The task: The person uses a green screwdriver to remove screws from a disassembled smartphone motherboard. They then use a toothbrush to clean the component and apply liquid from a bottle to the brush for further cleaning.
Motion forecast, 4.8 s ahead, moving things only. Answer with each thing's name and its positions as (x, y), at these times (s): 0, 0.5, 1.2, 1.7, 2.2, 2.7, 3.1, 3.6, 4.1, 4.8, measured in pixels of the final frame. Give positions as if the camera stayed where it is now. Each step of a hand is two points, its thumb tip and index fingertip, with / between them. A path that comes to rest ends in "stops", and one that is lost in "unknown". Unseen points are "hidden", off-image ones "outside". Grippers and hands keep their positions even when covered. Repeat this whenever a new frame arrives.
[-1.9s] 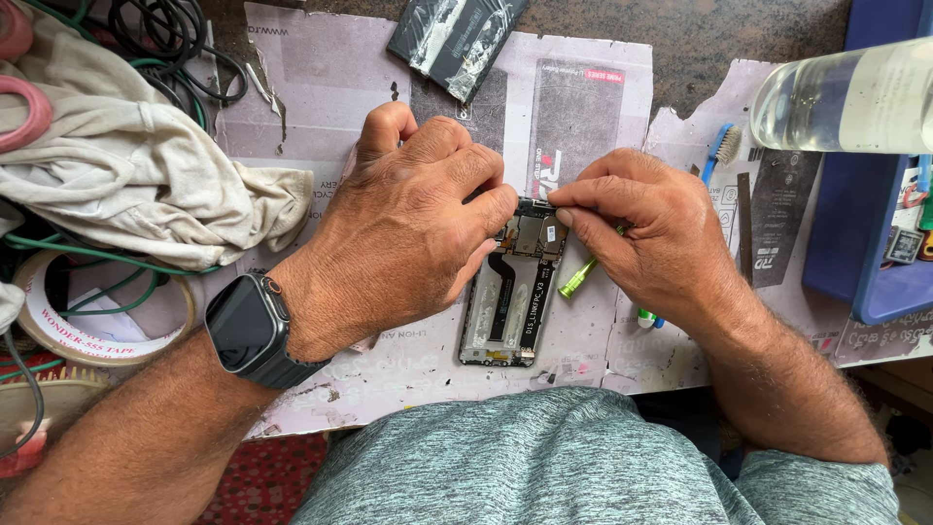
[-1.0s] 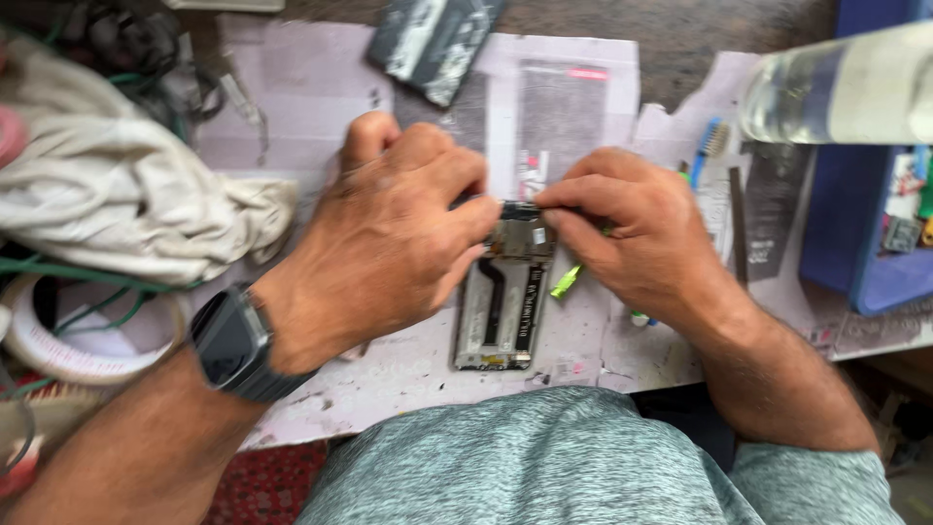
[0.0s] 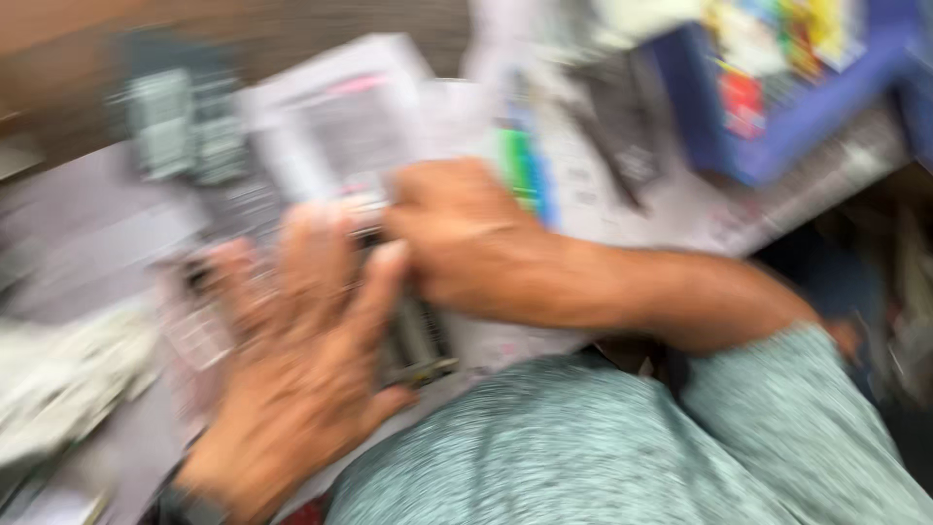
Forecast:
disassembled smartphone with exposed motherboard: (411, 324) (422, 334) (401, 351) (383, 332) (386, 331) (394, 357) (398, 361) (387, 331) (386, 335) (388, 354)
left hand: (405, 414)/(388, 249) (416, 418)/(394, 257) (359, 317)/(360, 283) (346, 297)/(354, 276) (351, 301)/(359, 278) (361, 308)/(366, 303) (368, 313)/(372, 312) (355, 284)/(363, 288) (352, 284)/(360, 287) (345, 276)/(359, 281)
right hand: (408, 262)/(412, 241) (426, 278)/(414, 237) (428, 287)/(416, 253) (443, 288)/(408, 240) (425, 262)/(406, 247) (423, 277)/(402, 265) (423, 276)/(412, 269) (448, 274)/(406, 246) (435, 257)/(406, 252) (454, 281)/(398, 248)

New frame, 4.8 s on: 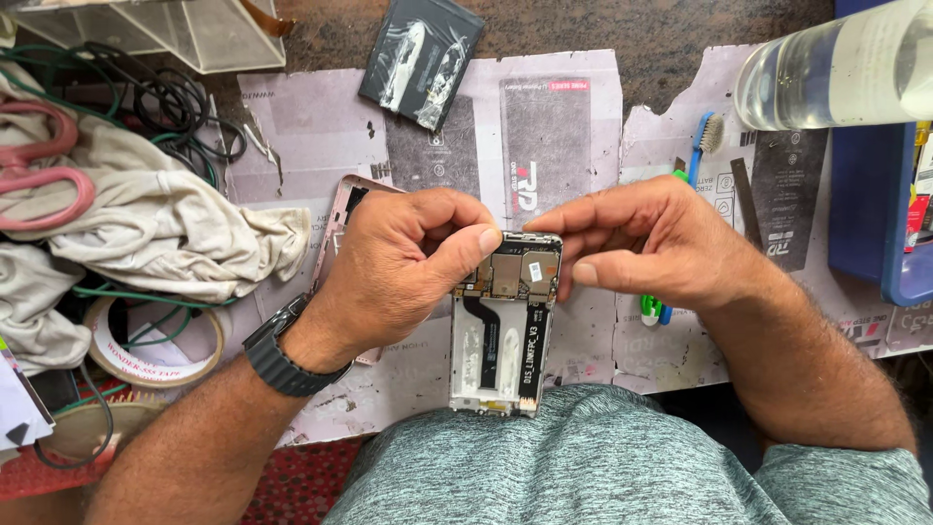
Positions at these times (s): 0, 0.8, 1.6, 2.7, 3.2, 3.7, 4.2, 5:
disassembled smartphone with exposed motherboard: (503, 324) (515, 312) (543, 332) (562, 339) (566, 350) (571, 346) (566, 343) (528, 334)
left hand: (493, 238)/(498, 246) (508, 289)/(501, 272) (542, 350)/(530, 321) (513, 367)/(511, 345) (558, 386)/(554, 343) (550, 377)/(554, 349) (549, 378)/(551, 350) (531, 294)/(527, 279)
right hand: (586, 276)/(538, 227) (578, 298)/(555, 266) (581, 348)/(557, 310) (593, 344)/(593, 322) (583, 365)/(591, 339) (609, 363)/(599, 336) (600, 360)/(596, 337) (612, 274)/(576, 269)

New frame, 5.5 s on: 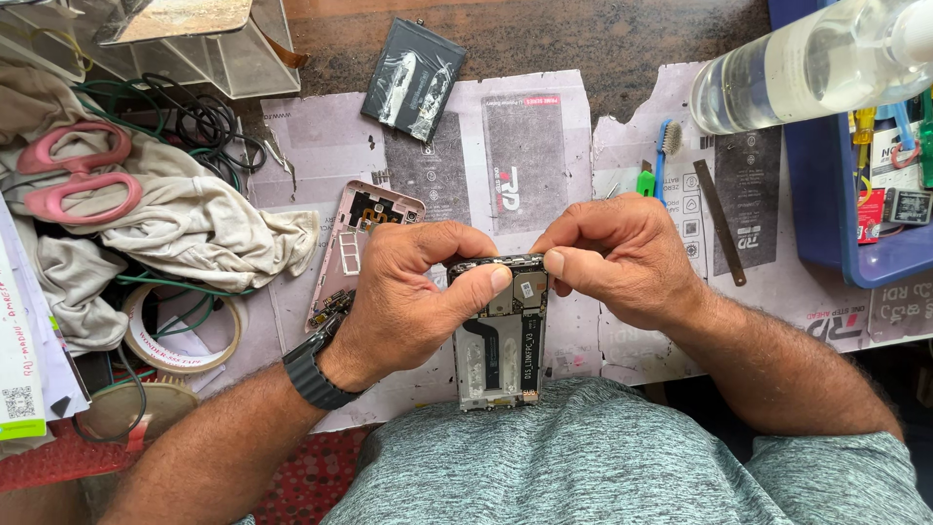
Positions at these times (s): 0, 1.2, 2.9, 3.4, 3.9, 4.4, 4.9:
disassembled smartphone with exposed motherboard: (499, 332) (498, 296) (485, 307) stops
green precision screwdriver: (565, 244) (565, 244) (378, 313) (376, 322) (382, 320) (504, 257) (502, 259)
left hand: (499, 278)/(497, 271) (478, 270)/(482, 220) (331, 125)/(318, 133) unknown
right hand: (553, 259)/(537, 261) (536, 218)/(544, 217) (422, 304)/(418, 257) (426, 317)/(403, 277) (430, 314)/(411, 271) (556, 256)/(589, 191) (553, 261)/(587, 196)

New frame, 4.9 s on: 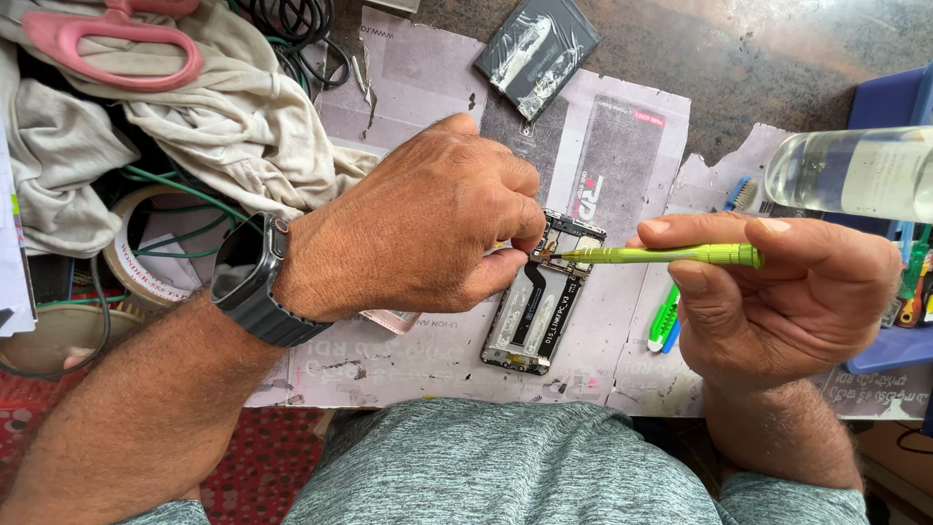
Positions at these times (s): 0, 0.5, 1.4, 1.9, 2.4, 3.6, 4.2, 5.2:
green precision screwdriver: (656, 255) (725, 256) (630, 232) (649, 220) (678, 220) (730, 222) (727, 222) (711, 217)
tiny screw: hidden hidden (552, 224) (554, 227) (560, 199) (563, 199) (564, 200) (558, 205)
left hand: (512, 262)/(510, 254) (557, 271)/(548, 263) (539, 237)/(541, 237) (547, 240)/(549, 234) (541, 207)/(547, 201) (545, 212)/(553, 205) (547, 211)/(550, 206) (540, 216)/(545, 209)
right hand: (697, 270)/(774, 212) (738, 271)/(777, 205) (556, 234)/(563, 225) (569, 232)/(551, 221) (577, 207)/(592, 186) (738, 237)/(820, 188) (733, 236)/(822, 188) (717, 227)/(788, 179)

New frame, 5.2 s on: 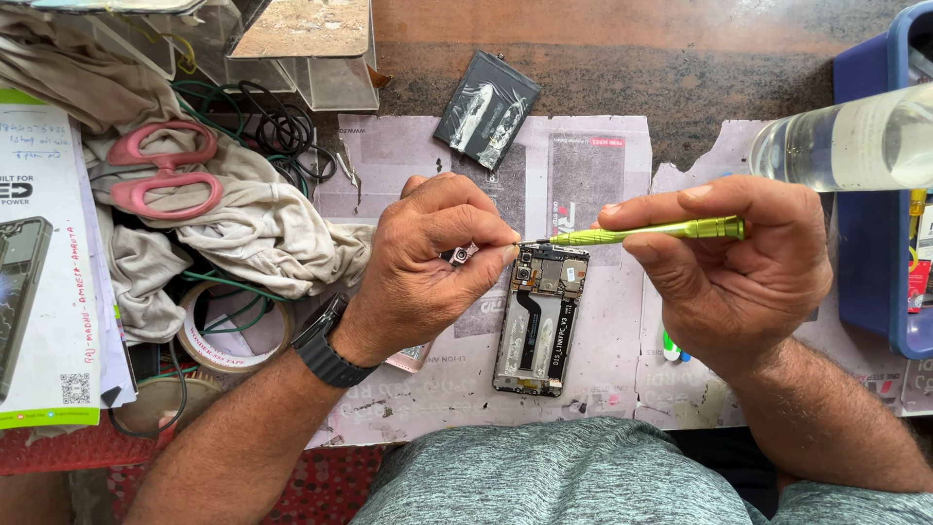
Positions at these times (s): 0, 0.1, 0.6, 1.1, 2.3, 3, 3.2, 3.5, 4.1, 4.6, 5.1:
green precision screwdriver: (637, 233) (637, 231) (641, 230) (716, 290) (661, 285) (660, 287) (659, 287) (657, 286) (628, 282) (615, 280) (616, 277)
tiny screw: (520, 242) (521, 243) (523, 241) (611, 278) (581, 265) (579, 268) (579, 268) (579, 268) hidden hidden hidden
left hand: (510, 254)/(508, 247) (510, 256)/(508, 250) (511, 262)/(507, 238) (541, 340)/(567, 284) (551, 381)/(552, 274) (553, 384)/(556, 274) (553, 385)/(553, 273) (553, 384)/(551, 273) (551, 387)/(553, 268) (547, 390)/(554, 270) (547, 382)/(562, 270)
right hand: (649, 240)/(696, 190) (651, 239)/(696, 188) (654, 237)/(704, 183) (722, 300)/(788, 255) (658, 298)/(707, 267) (660, 300)/(707, 267) (657, 298)/(704, 266) (651, 299)/(699, 266) (614, 295)/(636, 257) (614, 302)/(628, 266) (634, 292)/(617, 259)

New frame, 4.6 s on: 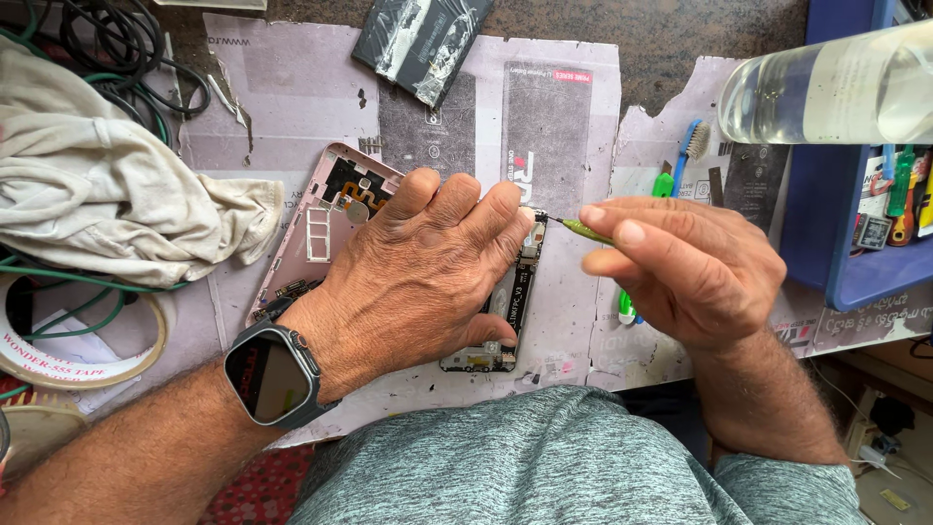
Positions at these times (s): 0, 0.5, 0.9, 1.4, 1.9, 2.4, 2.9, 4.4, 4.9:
green precision screwdriver: (601, 236) (603, 233) (596, 226) (602, 235) (592, 233) (584, 232) (594, 237) (621, 232) (598, 230)
right hand: (594, 262)/(624, 222) (619, 250)/(612, 214) (623, 244)/(615, 215) (614, 244)/(614, 210) (626, 262)/(620, 234) (609, 259)/(597, 225) (604, 249)/(602, 227) (598, 240)/(632, 193) (605, 237)/(617, 197)

